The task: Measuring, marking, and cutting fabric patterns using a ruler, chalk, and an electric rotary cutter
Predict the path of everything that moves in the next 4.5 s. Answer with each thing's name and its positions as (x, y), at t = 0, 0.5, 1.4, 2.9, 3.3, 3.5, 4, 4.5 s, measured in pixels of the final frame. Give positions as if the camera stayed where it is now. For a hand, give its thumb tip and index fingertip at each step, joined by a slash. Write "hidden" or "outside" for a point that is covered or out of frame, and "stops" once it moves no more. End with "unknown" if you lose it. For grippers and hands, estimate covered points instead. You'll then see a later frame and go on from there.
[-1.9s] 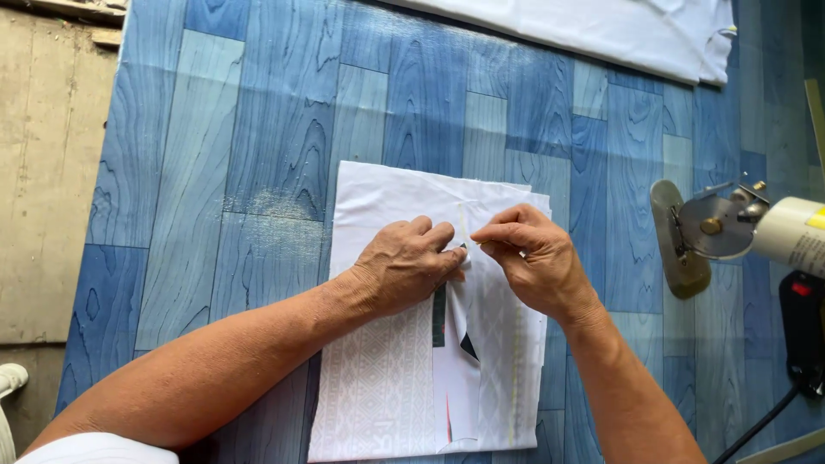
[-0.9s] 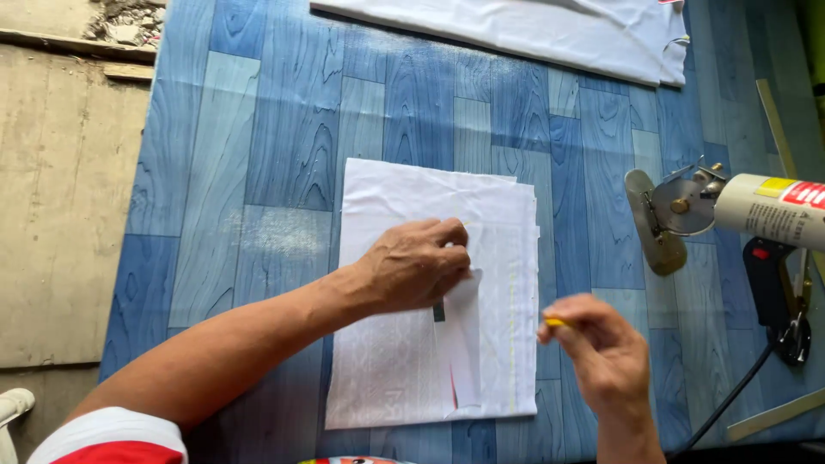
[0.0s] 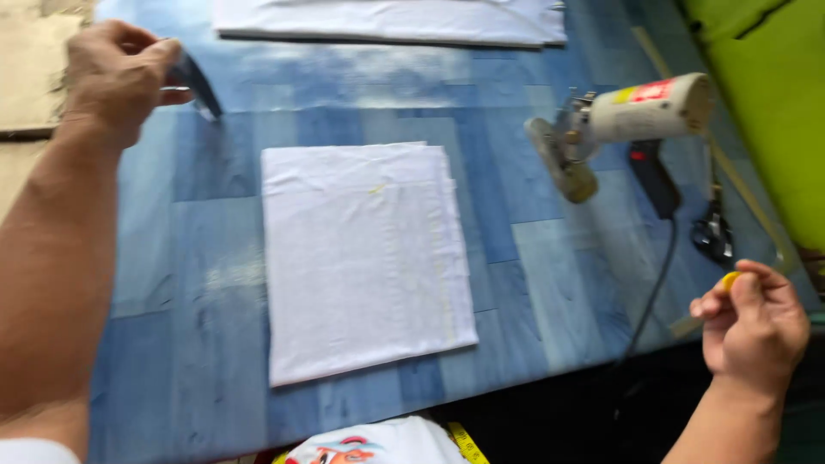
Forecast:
small white and dark fabric scrap: (197, 85) (522, 185) (540, 249) stops
yellow tailor's chalk: (730, 280) (699, 228) hidden hidden hidden hidden hidden hidden
metal L-square ruler: (728, 168) (728, 168) (728, 168) hidden hidden (380, 204) (268, 229) (276, 239)
left hand: (180, 42)/(166, 45) (561, 144)/(542, 147) (487, 260)/(489, 245) (403, 335)/(416, 321) (307, 371)/(329, 303) (293, 401)/(294, 336) (219, 391)/(241, 365) (232, 384)/(244, 356)
right hand: (731, 273)/(732, 265) (708, 222)/(703, 218) (799, 187)/(789, 189) unknown

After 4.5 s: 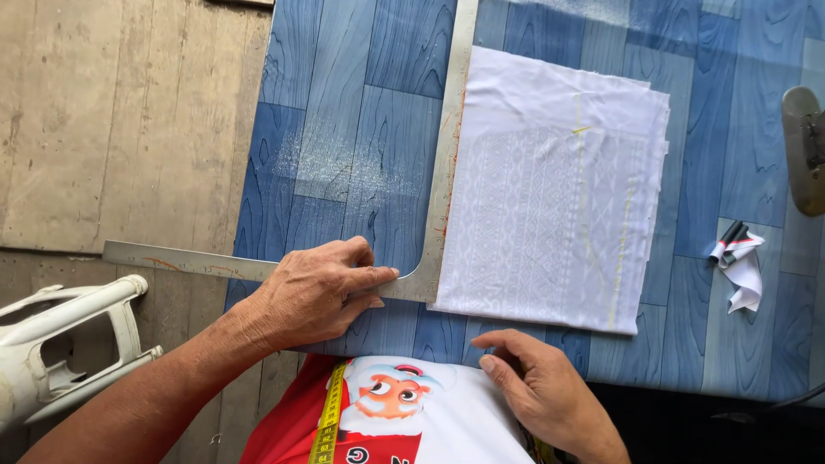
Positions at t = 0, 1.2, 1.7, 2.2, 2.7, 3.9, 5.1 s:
yellow tailor's chalk: hidden (473, 307) (532, 271) (550, 252) (470, 153) (651, 227) (683, 361)
metal L-square ruler: (446, 161) (444, 158) (442, 155) (446, 149) (440, 147) (447, 147) outside
left hand: (376, 301)/(393, 278) (385, 307)/(392, 290) (403, 276)/(410, 244) (446, 222)/(449, 149) (430, 223)/(440, 144) (358, 312)/(356, 277) (727, 230)/(786, 130)
right hand: (486, 362)/(473, 346) (478, 311)/(463, 299) (529, 282)/(521, 266) (544, 263)/(552, 242) (472, 155)/(472, 144) (651, 235)/(659, 210) (658, 366)/(671, 365)

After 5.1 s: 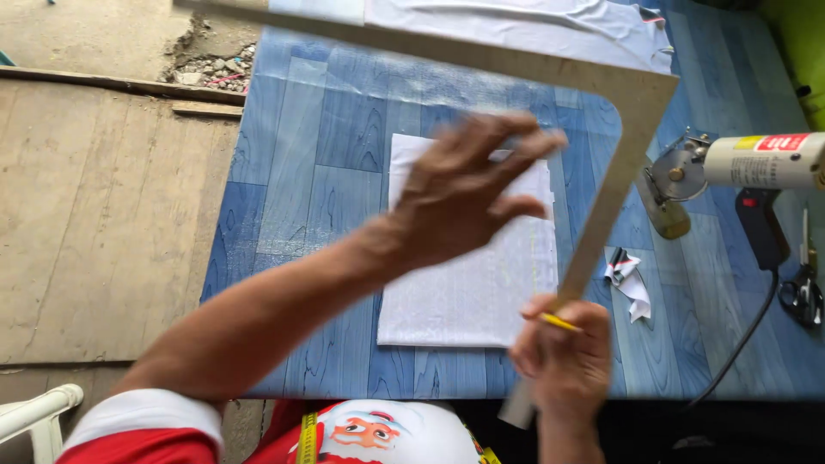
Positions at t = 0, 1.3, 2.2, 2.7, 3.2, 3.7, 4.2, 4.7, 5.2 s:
yellow tailor's chalk: (558, 322) (561, 341) (538, 289) (539, 301) (534, 294) (535, 295) (452, 196) (381, 210) (500, 178)
metal L-square ruler: (516, 62) (359, 224) (337, 219) (337, 226) (340, 222) (337, 232) (327, 222) (321, 231) (322, 233)
left hand: (538, 210)/(544, 145) (321, 231)/(342, 205) (394, 227)/(404, 204) (365, 220)/(378, 205) (364, 221)/(375, 211) (443, 259)/(435, 217) (451, 272)/(437, 224) stops
right hand: (543, 330)/(551, 327) (553, 333)/(555, 346) (535, 286)/(539, 293) (537, 302)/(540, 306) (534, 296)/(535, 296) (535, 296)/(537, 297) (458, 204)/(456, 196) (392, 207)/(383, 208) (503, 185)/(490, 167)

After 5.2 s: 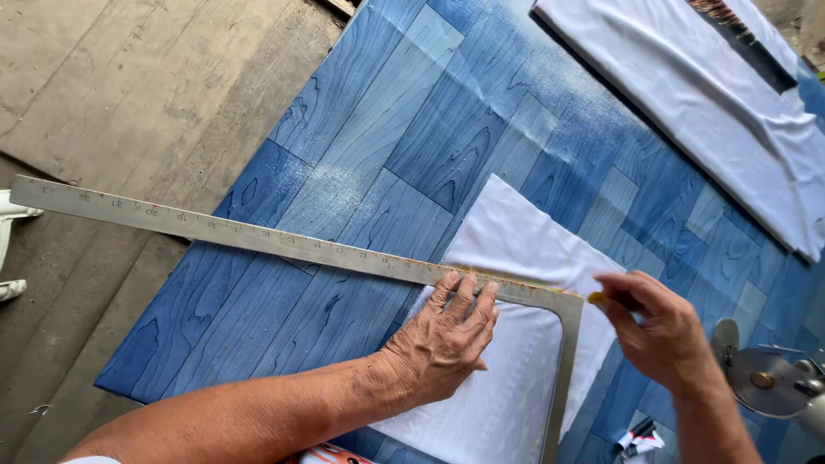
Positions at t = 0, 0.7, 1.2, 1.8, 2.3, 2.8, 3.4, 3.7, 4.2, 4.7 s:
small white and dark fabric scrap: (638, 440) (638, 440) (638, 440) (638, 440) (638, 440) (638, 440) (638, 440) (638, 440) outside outside
yellow tailor's chalk: (596, 298) (462, 257) (412, 186) outside hidden hidden hidden outside hidden hidden
metal L-square ruler: (367, 260) (321, 243) (338, 263) (433, 402) outside outside outside stops
electric rotary fabric cutter: (776, 383) (776, 383) (776, 383) (776, 383) (776, 383) (776, 383) (776, 383) (776, 383) (803, 387) (800, 374)
left hand: (483, 365)/(494, 308) (486, 359)/(497, 301) (481, 365)/(496, 307) (378, 289)/(389, 270) unknown
right hand: (594, 306)/(593, 278) (467, 261)/(464, 255) (429, 186)/(435, 182) outside outside outside outside outside outside outside/(824, 463)

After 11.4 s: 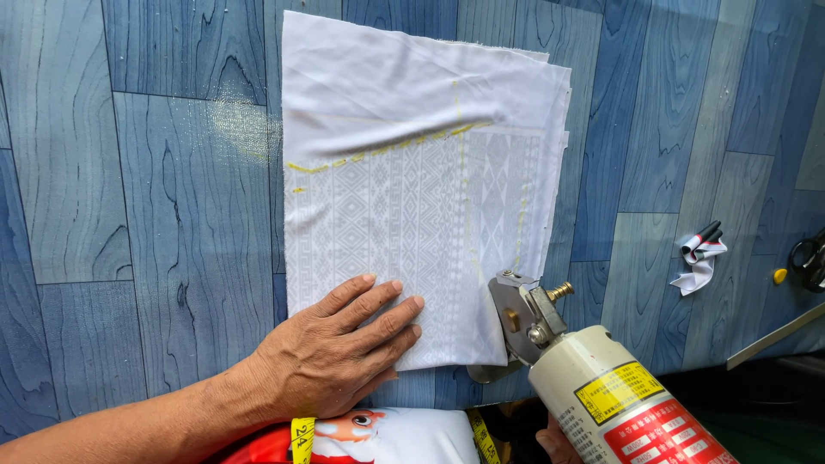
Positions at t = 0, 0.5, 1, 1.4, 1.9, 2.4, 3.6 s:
electric rotary fabric cutter: hidden hidden (598, 367) (599, 353) (590, 326) (585, 276) outside
left hand: (397, 366)/(414, 333) (399, 368)/(416, 333) (397, 371)/(414, 336) (399, 371)/(416, 335) (396, 374)/(415, 338) (394, 373)/(412, 337) (402, 389)/(422, 347)

